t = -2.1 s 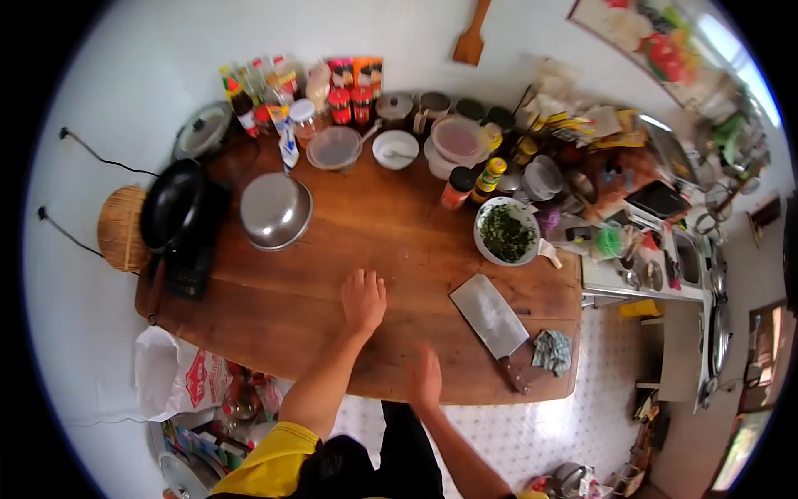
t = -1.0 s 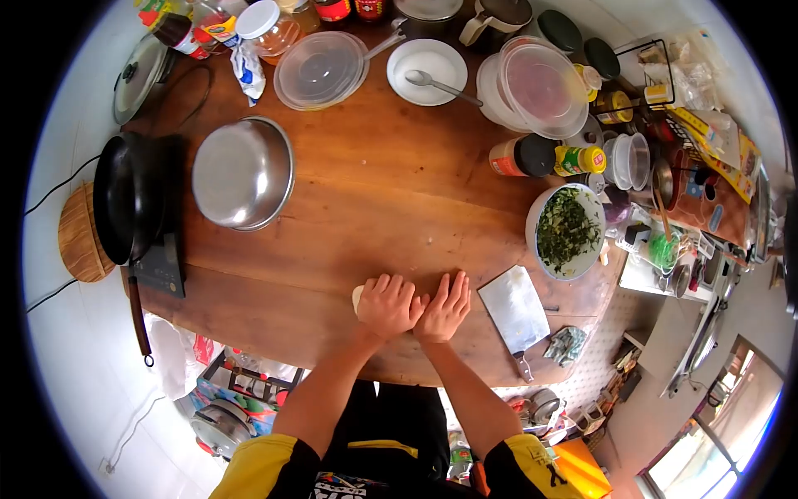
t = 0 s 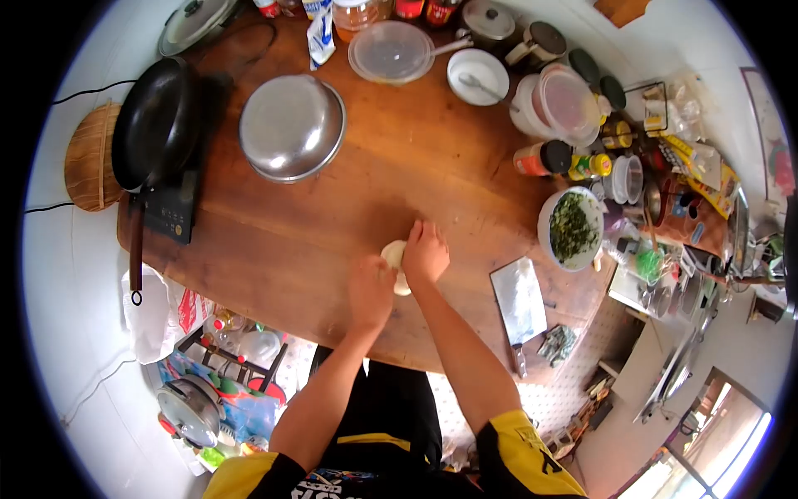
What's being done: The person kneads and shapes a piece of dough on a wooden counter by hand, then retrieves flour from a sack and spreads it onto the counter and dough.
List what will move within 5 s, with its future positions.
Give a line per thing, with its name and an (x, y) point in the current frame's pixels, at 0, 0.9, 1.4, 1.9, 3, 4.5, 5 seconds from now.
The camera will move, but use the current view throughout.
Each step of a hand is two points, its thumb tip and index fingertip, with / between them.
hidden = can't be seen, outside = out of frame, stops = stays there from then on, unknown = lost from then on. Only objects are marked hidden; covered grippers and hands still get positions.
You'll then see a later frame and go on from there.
pale lump of dough: (397, 264) (400, 265) (387, 261) (392, 270) (394, 276) (385, 274) (380, 280)
left hand: (393, 272)/(383, 263) (399, 284)/(388, 259) (398, 271)/(386, 266) (397, 296)/(377, 267) (395, 289)/(381, 281) stops
right hand: (420, 221)/(421, 231) (413, 222)/(413, 237) (420, 214)/(424, 224) (416, 235)/(415, 240) (420, 230)/(420, 240) (398, 222)/(403, 234) (366, 217)/(372, 224)

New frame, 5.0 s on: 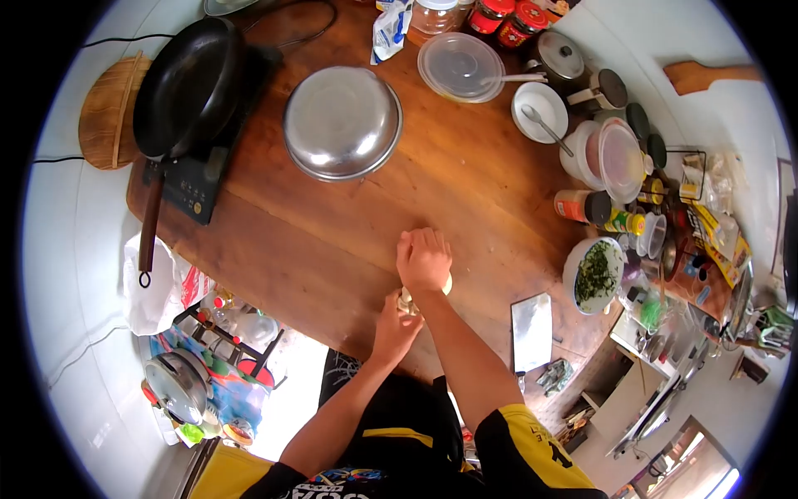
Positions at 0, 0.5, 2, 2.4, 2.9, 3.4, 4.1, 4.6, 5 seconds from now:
pale lump of dough: (411, 298) (429, 290) (433, 293) (420, 286) (421, 296) (420, 290) (429, 292) (417, 276) (410, 299)
left hand: (425, 314)/(407, 293) (418, 304)/(419, 281) (425, 307)/(421, 291) (427, 295)/(412, 290) (431, 310)/(415, 293) (420, 302)/(411, 293) (423, 299)/(413, 283) (426, 289)/(411, 276) (415, 304)/(407, 282)
right hand: (409, 234)/(413, 241) (445, 247)/(442, 260) (459, 247)/(458, 258) (441, 234)/(443, 245) (439, 250)/(440, 258) (442, 247)/(442, 266) (451, 242)/(449, 259) (448, 241)/(447, 245) (427, 247)/(430, 252)

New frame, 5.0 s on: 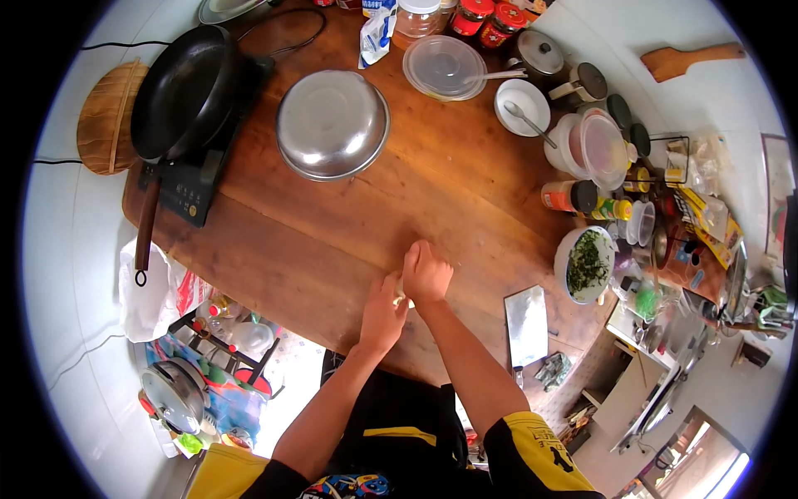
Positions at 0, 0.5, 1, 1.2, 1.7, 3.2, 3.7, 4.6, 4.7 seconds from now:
pale lump of dough: (401, 294) (412, 282) (399, 272) (409, 286) (400, 278) (429, 277) (429, 280) (435, 289) (433, 274)
left hand: (406, 299)/(397, 277) (404, 296)/(400, 278) (404, 281)/(392, 269) (400, 290)/(393, 275) (409, 292)/(396, 286) (416, 225)/(405, 229) (440, 244)/(424, 258) (457, 279)/(447, 283) (442, 253)/(433, 259)
right hand: (416, 241)/(419, 247) (433, 243)/(434, 252) (424, 228)/(426, 241) (427, 238)/(430, 255) (423, 237)/(425, 247) (468, 299)/(480, 279) stops

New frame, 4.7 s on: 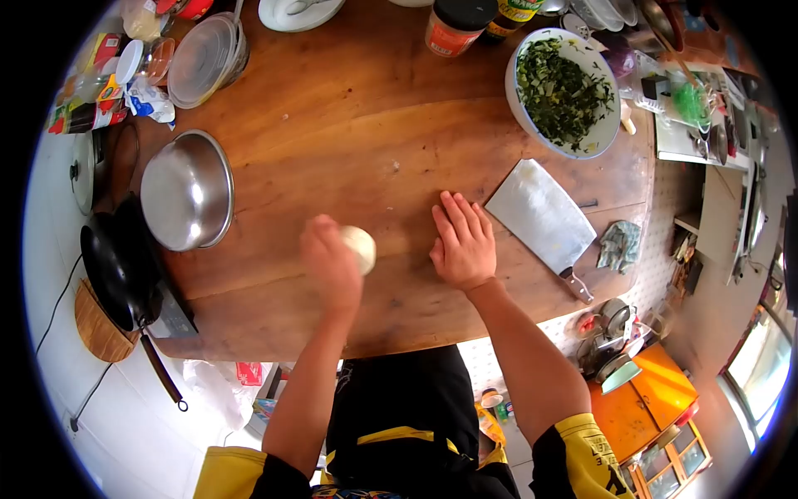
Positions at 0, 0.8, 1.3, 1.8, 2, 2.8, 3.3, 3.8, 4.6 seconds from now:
pale lump of dough: (355, 249) (348, 266) (321, 253) (335, 282) (346, 282) (341, 279) (362, 269) (352, 255) (334, 231)
left hand: (346, 222)/(346, 232) (411, 210)/(401, 225) (289, 224)/(300, 229) (324, 271)/(317, 281) (349, 270)/(336, 270) (327, 248)/(328, 256) (356, 240)/(344, 253) (365, 248)/(358, 256) (326, 189)/(317, 202)

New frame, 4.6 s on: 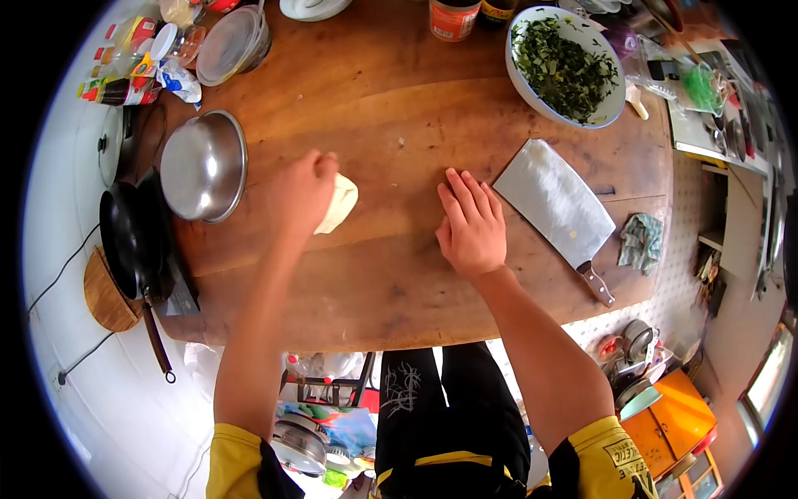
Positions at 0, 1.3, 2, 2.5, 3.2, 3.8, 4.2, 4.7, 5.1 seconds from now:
pale lump of dough: (335, 203) (315, 212) (349, 159) (344, 175) (378, 182) (398, 226) (392, 221) (384, 216) (310, 249)
left hand: (330, 159)/(322, 175) (284, 197)/(296, 192) (336, 143)/(336, 146) (313, 176)/(321, 165) (365, 121)/(364, 129) (399, 178)/(383, 204) (395, 185)/(395, 193) (410, 167)/(400, 185) (264, 215)/(289, 223)

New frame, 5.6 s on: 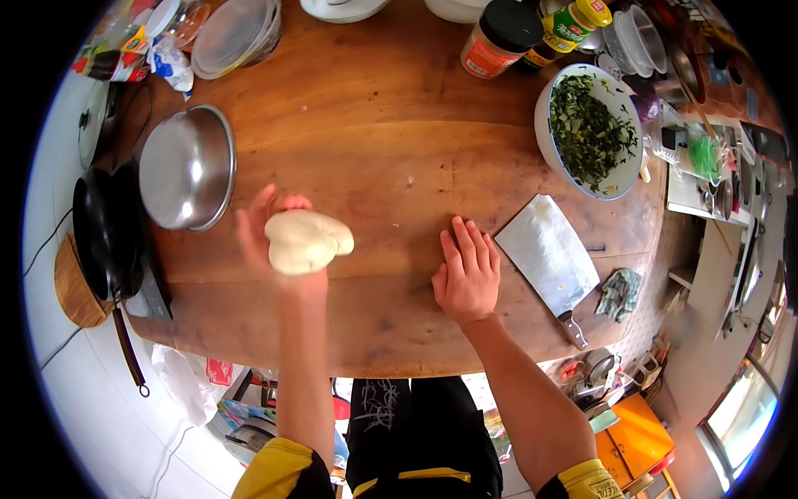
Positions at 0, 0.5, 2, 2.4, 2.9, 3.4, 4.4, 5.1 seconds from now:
pale lump of dough: (305, 241) (336, 250) (357, 244) (379, 259) (375, 259) (371, 259) (367, 235) (363, 202)
left hand: (246, 212)/(276, 191) (282, 216)/(305, 209) (340, 163)/(347, 188) (365, 209)/(353, 200) (372, 209)/(373, 193) (377, 186)/(373, 197) (360, 212)/(344, 211) (372, 183)/(356, 186)

